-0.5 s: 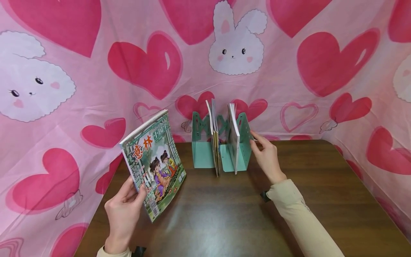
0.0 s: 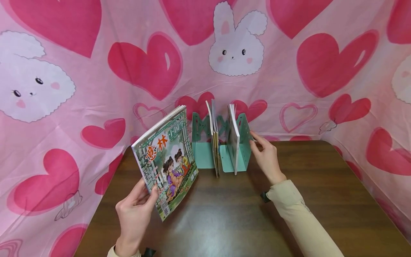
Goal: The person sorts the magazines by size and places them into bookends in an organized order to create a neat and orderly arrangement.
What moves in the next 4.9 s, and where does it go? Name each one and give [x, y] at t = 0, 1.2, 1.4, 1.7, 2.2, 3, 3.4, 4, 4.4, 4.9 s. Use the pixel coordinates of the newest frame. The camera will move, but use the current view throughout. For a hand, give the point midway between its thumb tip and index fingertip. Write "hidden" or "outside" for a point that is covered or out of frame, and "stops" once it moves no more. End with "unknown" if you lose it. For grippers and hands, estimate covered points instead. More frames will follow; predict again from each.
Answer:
green illustrated magazines: [166, 161] [190, 143] [192, 141] [192, 135] [195, 130] [194, 134] [194, 135] [194, 135] [194, 134] [193, 132]
left hand: [152, 183] [180, 161] [182, 158] [185, 153] [189, 150] stops

